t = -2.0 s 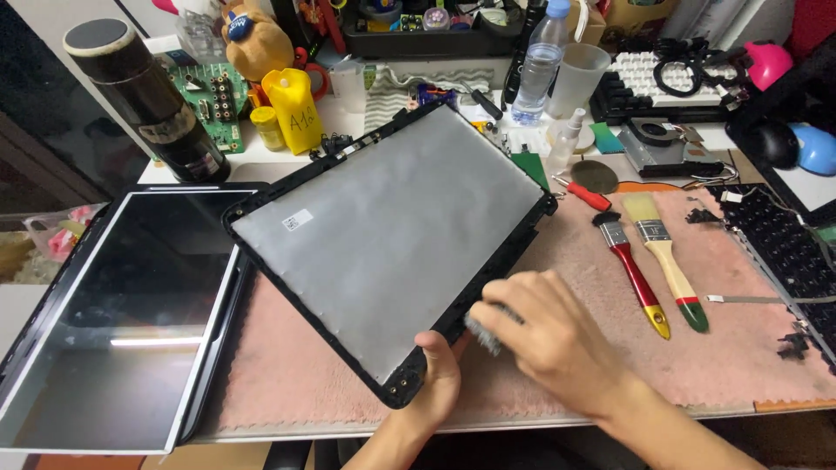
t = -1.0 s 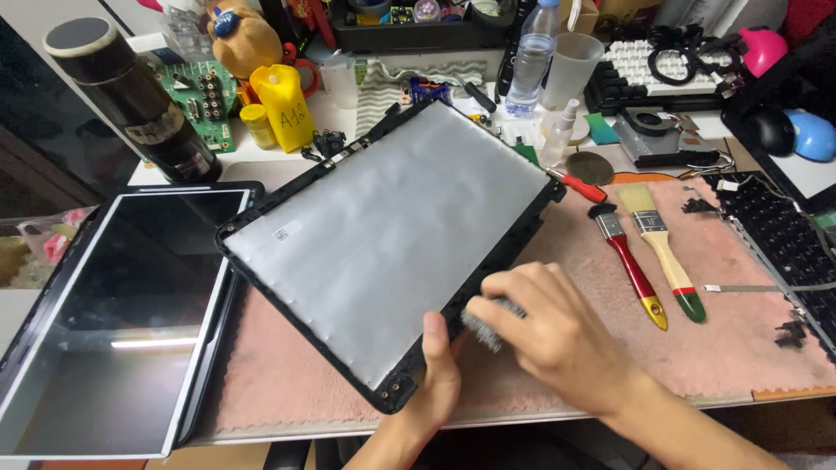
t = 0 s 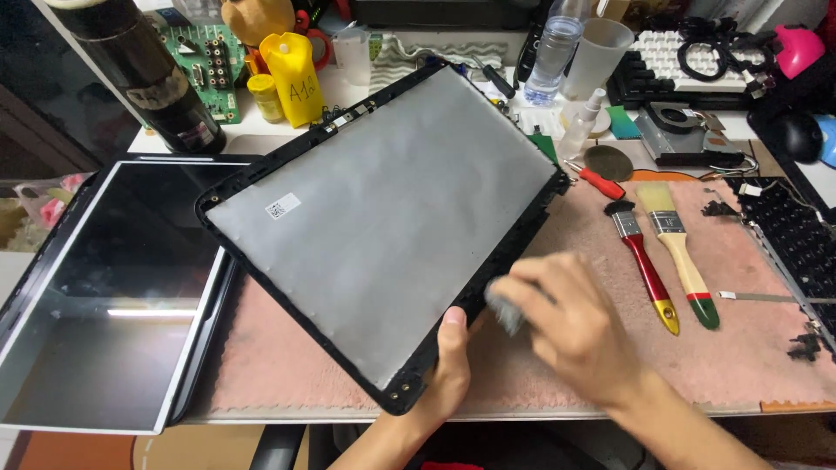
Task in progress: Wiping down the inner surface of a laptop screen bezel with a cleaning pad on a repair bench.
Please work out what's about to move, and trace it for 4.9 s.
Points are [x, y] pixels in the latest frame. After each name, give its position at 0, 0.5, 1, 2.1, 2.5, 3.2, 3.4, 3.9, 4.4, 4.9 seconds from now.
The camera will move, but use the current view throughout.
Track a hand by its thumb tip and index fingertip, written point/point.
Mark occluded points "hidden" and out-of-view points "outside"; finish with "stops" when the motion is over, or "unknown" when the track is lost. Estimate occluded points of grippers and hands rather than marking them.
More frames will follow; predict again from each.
black laptop screen cover with silver foil lining: [384, 219] [375, 220] [377, 223] [426, 195] [441, 202] [411, 212] [388, 217] [355, 225] [348, 222] [341, 220]
gray fuzzy cleaning pad: [507, 304] [514, 290] [517, 283] [561, 286] [548, 285] [535, 314] [527, 318] [502, 294] [504, 289] [496, 295]
left hand: [480, 325]/[490, 283] [477, 322]/[493, 270] [468, 321]/[495, 268] [373, 317]/[440, 291] [415, 309]/[472, 302] [459, 306]/[501, 286] [455, 301]/[451, 275] [460, 303]/[456, 269] [455, 305]/[447, 273] [454, 301]/[452, 270]
right hand: [540, 301]/[500, 284] [535, 292]/[502, 276] [538, 289]/[502, 270] [568, 261]/[568, 249] [544, 266]/[550, 248] [514, 298]/[509, 287] [504, 309]/[498, 295] [482, 292]/[489, 287] [483, 274]/[490, 275] [474, 282]/[480, 275]

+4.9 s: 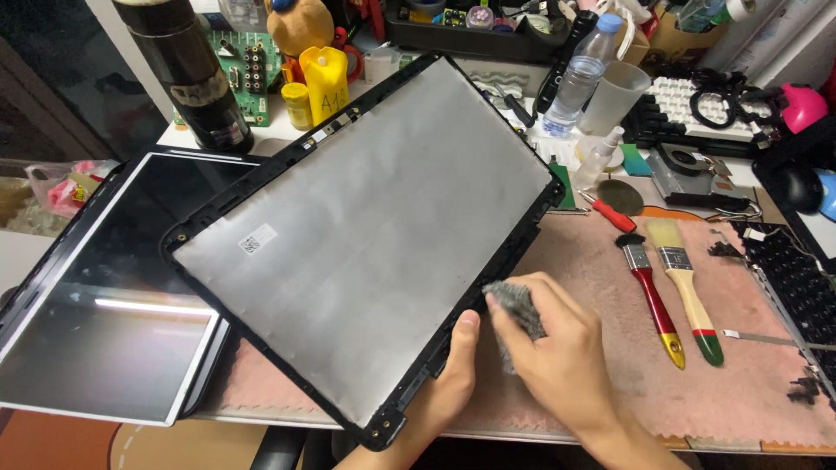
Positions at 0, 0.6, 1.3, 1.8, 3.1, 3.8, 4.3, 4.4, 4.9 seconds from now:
black laptop screen cover with silver foil lining: [370, 228] [374, 239] [393, 241] [393, 242] [421, 253] [369, 257] [357, 259] [355, 259] [342, 261]
gray fuzzy cleaning pad: [516, 313] [527, 292] [547, 294] [550, 292] [563, 333] [544, 349] [591, 311] [585, 310] [564, 300]
left hand: [474, 316]/[471, 286] [480, 319]/[472, 284] [489, 328]/[475, 295] [482, 331]/[467, 304] [459, 342]/[456, 344] [493, 337]/[484, 297] unknown
right hand: [495, 299]/[501, 293] [520, 297]/[512, 286] [565, 299]/[532, 283] [568, 301]/[536, 286] [546, 311]/[546, 292] [526, 338]/[532, 319] [565, 297]/[574, 288] [560, 301]/[569, 291] [550, 314]/[545, 293]

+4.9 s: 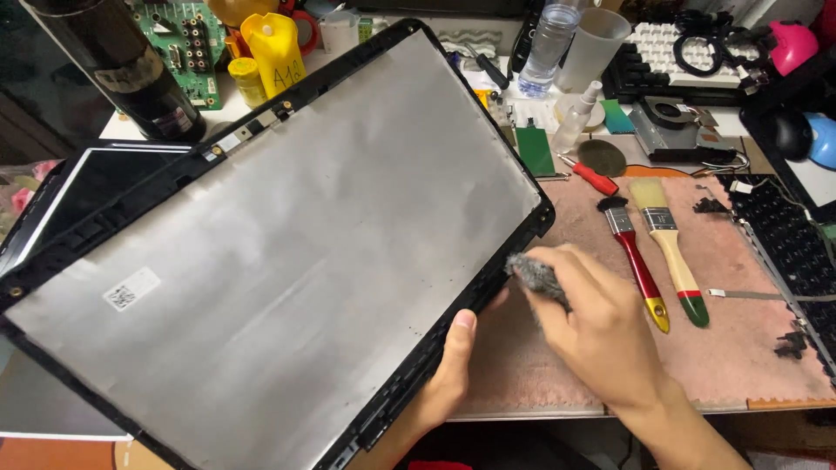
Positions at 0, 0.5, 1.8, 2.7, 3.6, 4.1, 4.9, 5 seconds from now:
black laptop screen cover with silver foil lining: [290, 255] [274, 264] [387, 229] [368, 241] [323, 236] [312, 234] [329, 230] [325, 228]
gray fuzzy cleaning pad: [536, 277] [532, 289] [604, 302] [564, 324] [554, 332] [579, 313] [569, 289] [555, 302]
left hand: [472, 378]/[492, 339] [478, 330]/[482, 278] [436, 311]/[495, 307] [448, 321]/[464, 303] [489, 341]/[477, 308] [474, 324]/[450, 279] [487, 335]/[468, 301] [485, 336]/[471, 300]
right hand: [522, 292]/[515, 271] [511, 276]/[529, 294] [582, 288]/[586, 270] [587, 312]/[555, 294] [531, 313]/[541, 307] [554, 303]/[551, 285] [607, 278]/[564, 275] [600, 278]/[554, 281]

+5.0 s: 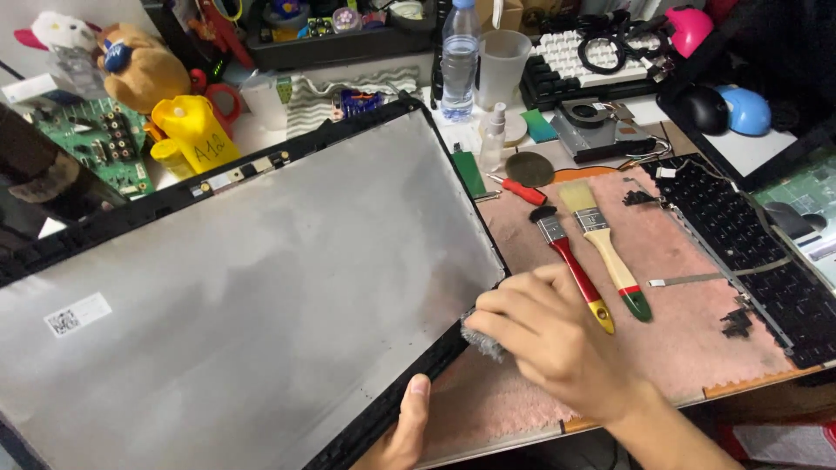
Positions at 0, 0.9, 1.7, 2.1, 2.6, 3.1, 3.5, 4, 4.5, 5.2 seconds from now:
black laptop screen cover with silver foil lining: [246, 307] [241, 302] [239, 292] [250, 294] [303, 284] [285, 267] [264, 271] [216, 313] [195, 344] [204, 350]
gray fuzzy cleaning pad: [482, 338] [497, 313] [495, 319] [526, 295] [546, 302] [559, 329] [536, 351] [506, 343] [493, 339] [478, 346]
left hand: [426, 383]/[411, 346] [441, 388]/[452, 338] [436, 386]/[438, 329] [434, 388]/[414, 332] [405, 376]/[389, 394] [393, 345]/[416, 361] [381, 340]/[413, 371] [429, 371]/[436, 345] [426, 364]/[429, 329] [418, 351]/[451, 344]
right hand: [522, 306]/[477, 318] [535, 312]/[485, 306] [525, 301]/[485, 296] [536, 288]/[513, 278] [533, 289]/[526, 266] [546, 292]/[540, 273] [501, 328]/[504, 309] [474, 343]/[482, 331] [504, 344]/[471, 330] [512, 352]/[460, 334]

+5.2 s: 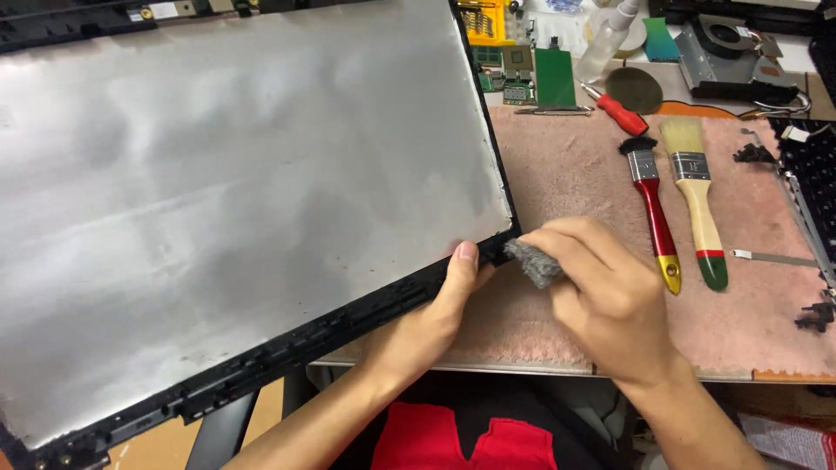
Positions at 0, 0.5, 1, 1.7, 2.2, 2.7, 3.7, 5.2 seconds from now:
black laptop screen cover with silver foil lining: [235, 189] [263, 135] [231, 103] [217, 91] [285, 97] [309, 89] [361, 113] [457, 173]
gray fuzzy cleaning pad: [534, 261] [600, 289] [566, 289] [611, 258] [563, 292] [605, 250] [630, 229] [666, 215]
left hand: [470, 249]/[498, 254] [467, 257]/[478, 266] [470, 263]/[477, 280] [444, 252]/[457, 250] [451, 260]/[466, 300] [453, 263]/[466, 269] [455, 280]/[463, 278] [391, 346]/[418, 341]
right hand: [569, 276]/[519, 243] [560, 281]/[570, 265] [531, 274]/[553, 284] [569, 242]/[576, 242] [531, 263]/[545, 258] [577, 227]/[580, 232] [592, 216]/[592, 212] [646, 191]/[623, 172]

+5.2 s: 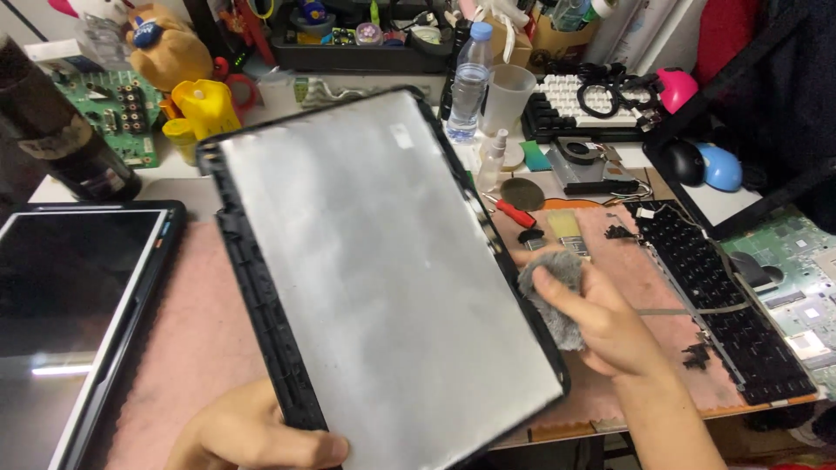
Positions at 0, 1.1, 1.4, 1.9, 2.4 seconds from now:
black laptop screen cover with silver foil lining: [385, 281] [372, 201] [359, 204] [323, 217] [299, 228]
gray fuzzy cleaning pad: [554, 294] [471, 349] [421, 376] [384, 387] [424, 368]
left hand: [338, 446]/[364, 438] [204, 312]/[285, 239] [193, 320]/[272, 245] [186, 335]/[248, 254] [163, 358]/[223, 269]
right hand: [534, 277]/[518, 263] [444, 326]/[447, 322] [391, 374]/[396, 367] [364, 389]/[354, 374] [399, 367]/[398, 362]

